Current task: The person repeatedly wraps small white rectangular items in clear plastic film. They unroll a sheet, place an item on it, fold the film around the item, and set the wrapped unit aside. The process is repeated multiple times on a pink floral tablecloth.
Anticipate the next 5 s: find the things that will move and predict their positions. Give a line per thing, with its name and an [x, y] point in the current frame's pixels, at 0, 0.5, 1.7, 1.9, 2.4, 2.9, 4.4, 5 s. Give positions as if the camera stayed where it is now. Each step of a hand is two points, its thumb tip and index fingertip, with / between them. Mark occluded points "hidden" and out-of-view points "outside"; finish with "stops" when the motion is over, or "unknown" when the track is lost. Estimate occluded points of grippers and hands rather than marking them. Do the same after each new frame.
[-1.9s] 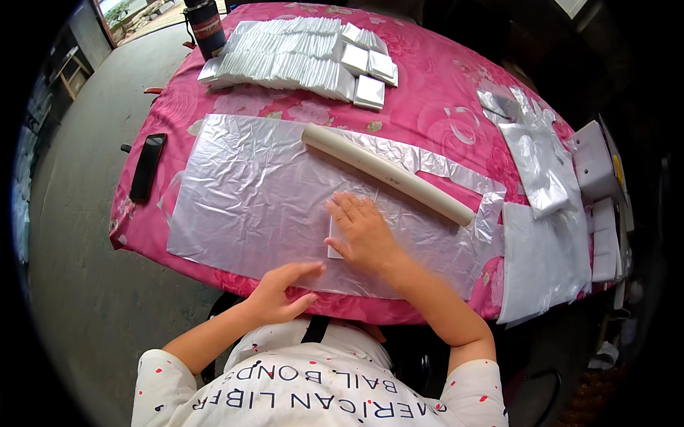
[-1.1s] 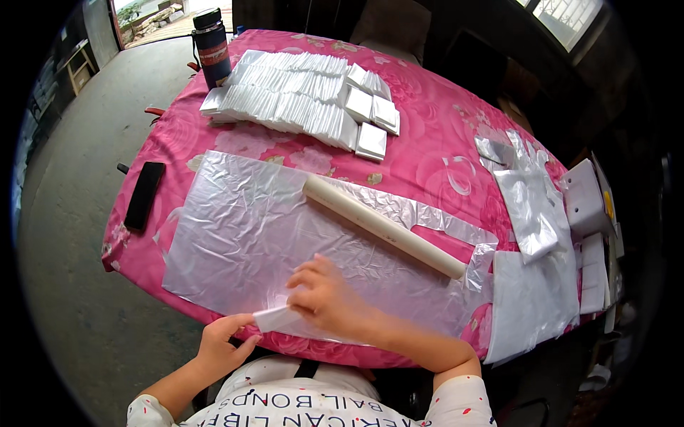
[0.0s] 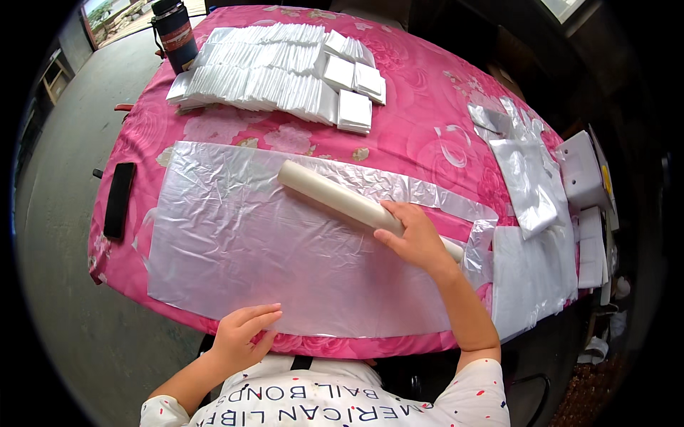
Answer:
white plastic pipe: [373, 212] [357, 283] [377, 283] [379, 283] [387, 285] stops
clear plastic bag: [310, 246] [310, 246] [337, 246] [335, 245] [348, 252] [311, 243] stops
left hand: [273, 330]/[279, 315] [371, 314]/[379, 269] [390, 299]/[399, 250] [393, 298]/[399, 251] [398, 298]/[409, 260] [326, 304]/[330, 302] [341, 301]/[336, 301] [259, 273]/[260, 273]
right hand: [381, 227]/[385, 205] [459, 264]/[472, 251] [507, 288]/[507, 286] [507, 284]/[514, 279] [502, 288]/[503, 282] [342, 357]/[339, 326] [524, 288]/[522, 282] [374, 364]/[383, 356]

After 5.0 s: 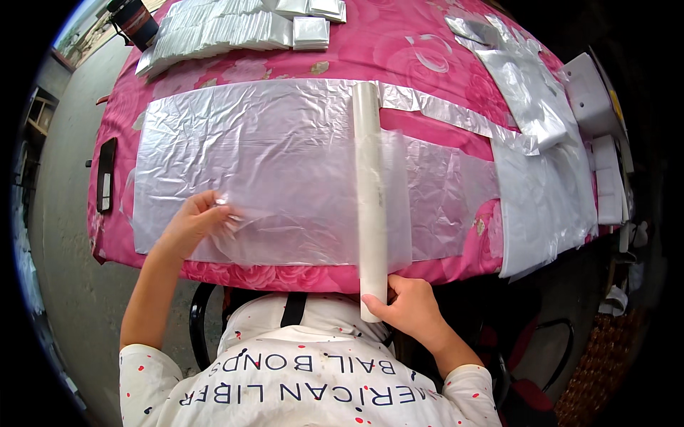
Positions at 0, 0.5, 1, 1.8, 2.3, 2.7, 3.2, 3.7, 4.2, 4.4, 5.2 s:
white plastic pipe: [371, 199] [369, 199] [368, 199] [371, 198] [371, 198] [371, 198] [359, 199] [176, 209] [154, 199] [153, 209] [202, 168]
clear plastic bag: [294, 173] [287, 172] [287, 172] [288, 167] [275, 160] [268, 166] [243, 173] [177, 196] [166, 186] [161, 187] [216, 142]
left hand: [228, 207]/[231, 208] [265, 209]/[273, 181] [348, 208]/[347, 168] [350, 210]/[351, 169] [359, 209]/[353, 169] [361, 207]/[356, 168] [311, 206]/[300, 152] [150, 285]/[143, 254] [184, 285]/[149, 259] [186, 307]/[183, 268] [210, 295]/[245, 274]

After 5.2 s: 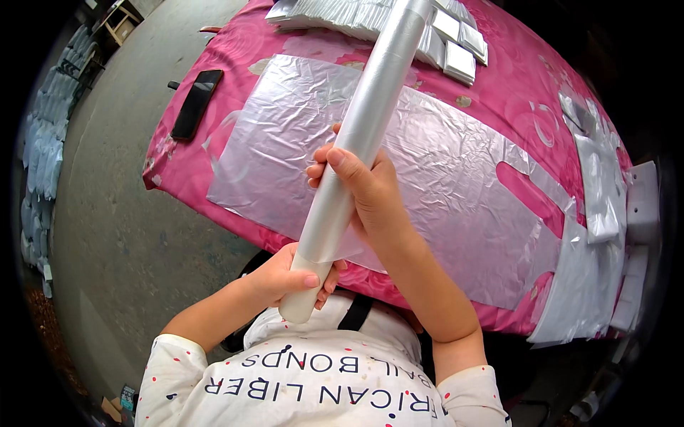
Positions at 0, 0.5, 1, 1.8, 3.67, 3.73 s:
white plastic pipe: [356, 149] [385, 173] [355, 241] [338, 258] [504, 177] [512, 181]
clear plastic bag: [363, 128] [395, 162] [376, 225] [400, 211] [424, 190] [422, 192]
left hand: [315, 279]/[343, 266] [346, 260]/[347, 240] [302, 305]/[324, 300] [280, 316]/[303, 302] [382, 319]/[409, 274] [379, 317]/[410, 275]
right hand: [331, 148]/[336, 129] [370, 161]/[381, 151] [463, 156]/[454, 155] [476, 152]/[474, 157] [502, 204]/[513, 177] [505, 209]/[516, 181]

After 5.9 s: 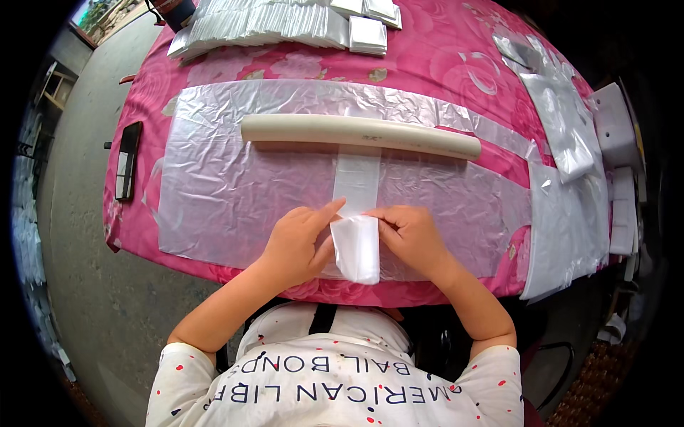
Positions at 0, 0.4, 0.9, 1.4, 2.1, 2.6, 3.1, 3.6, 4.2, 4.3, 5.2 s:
white plastic pipe: [362, 132] [362, 132] [362, 132] [362, 132] [362, 132] [362, 132] [362, 132] [362, 132] [362, 132] [362, 132] [375, 209]
clear plastic bag: [357, 222] [356, 189] [361, 191] [356, 225] [356, 195] [361, 194] [358, 196] [262, 310] [380, 32] stops
left hand: [334, 239]/[342, 203] [354, 250]/[354, 201] [339, 224]/[353, 189] [326, 261]/[351, 239] [340, 207]/[337, 162] [388, 246]/[358, 174] [335, 283]/[332, 249] [274, 307]/[279, 303] [290, 291]/[293, 271] [290, 291]/[292, 272] [398, 264]/[401, 223]
right hand: [376, 222]/[368, 215] [370, 209]/[373, 207] [382, 205]/[363, 180] [372, 249]/[361, 239] [370, 202]/[374, 213] [373, 208]/[379, 213] [344, 204]/[343, 171] [268, 309]/[252, 286] [390, 32]/[389, 36] [386, 39]/[391, 41] [435, 251]/[439, 217]

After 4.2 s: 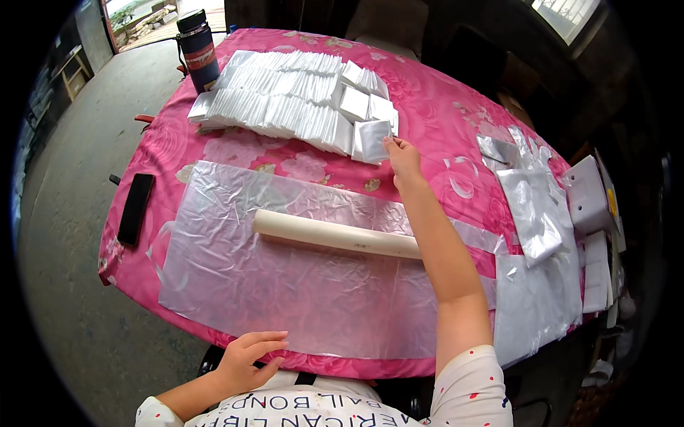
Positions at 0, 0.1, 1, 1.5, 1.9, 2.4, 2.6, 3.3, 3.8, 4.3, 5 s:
white plastic pipe: [349, 239] [349, 239] [356, 299] [381, 304] [391, 308] stops
clear plastic bag: [315, 269] [315, 269] [315, 269] [354, 280] [387, 297] [345, 287] [344, 284] [341, 279] [343, 280] [334, 277] [323, 278]
left hand: [280, 360]/[285, 345] [280, 360]/[284, 345] [373, 343]/[377, 310] [385, 348]/[394, 325] [403, 350]/[417, 323] [381, 325]/[382, 331] [377, 317]/[379, 322] [376, 329]/[374, 325] [373, 322]/[371, 320] [324, 305]/[321, 303] [305, 288]/[318, 267]
right hand: [383, 137]/[382, 140] [378, 141]/[382, 142] [405, 332]/[410, 305] [507, 304]/[511, 295] [470, 327]/[480, 329] [414, 333]/[435, 308] [431, 330]/[448, 297] [412, 352]/[417, 351] [519, 311]/[517, 311] [378, 381]/[391, 376] [366, 384]/[375, 377]

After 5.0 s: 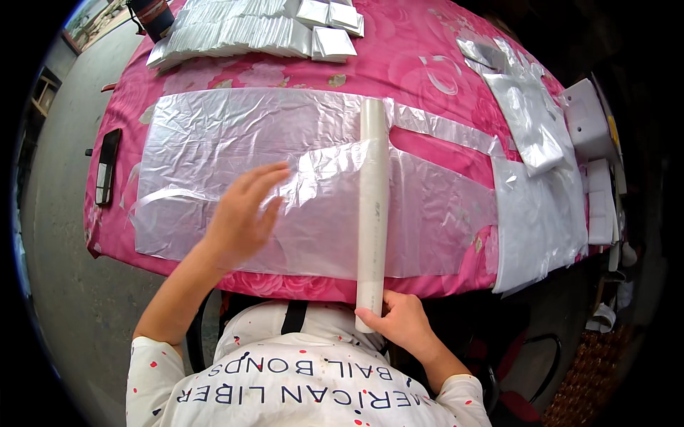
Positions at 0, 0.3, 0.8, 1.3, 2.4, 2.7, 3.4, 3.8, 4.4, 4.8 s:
white plastic pipe: [373, 216] [374, 217] [369, 214] [374, 216] [374, 216] [374, 216] [284, 214] [179, 210] [156, 197] [209, 172]
clear plastic bag: [289, 184] [290, 183] [286, 182] [286, 182] [278, 176] [256, 176] [235, 189] [173, 192] [156, 174] [211, 148]
left hand: [270, 199]/[280, 171] [353, 221]/[357, 183] [354, 219]/[353, 182] [352, 220]/[353, 182] [364, 220]/[363, 182] [359, 220]/[353, 181] [182, 217]/[172, 180] [157, 278]/[142, 249] [179, 318]/[193, 284] [224, 304]/[237, 276]
right hand: [357, 312]/[369, 304] [359, 313]/[369, 306] [373, 167]/[369, 186] [479, 111]/[472, 104] [153, 197]/[160, 161] [297, 227]/[281, 194] [252, 306]/[224, 262] [195, 224]/[180, 192] [137, 183]/[165, 144] [183, 161]/[200, 148]

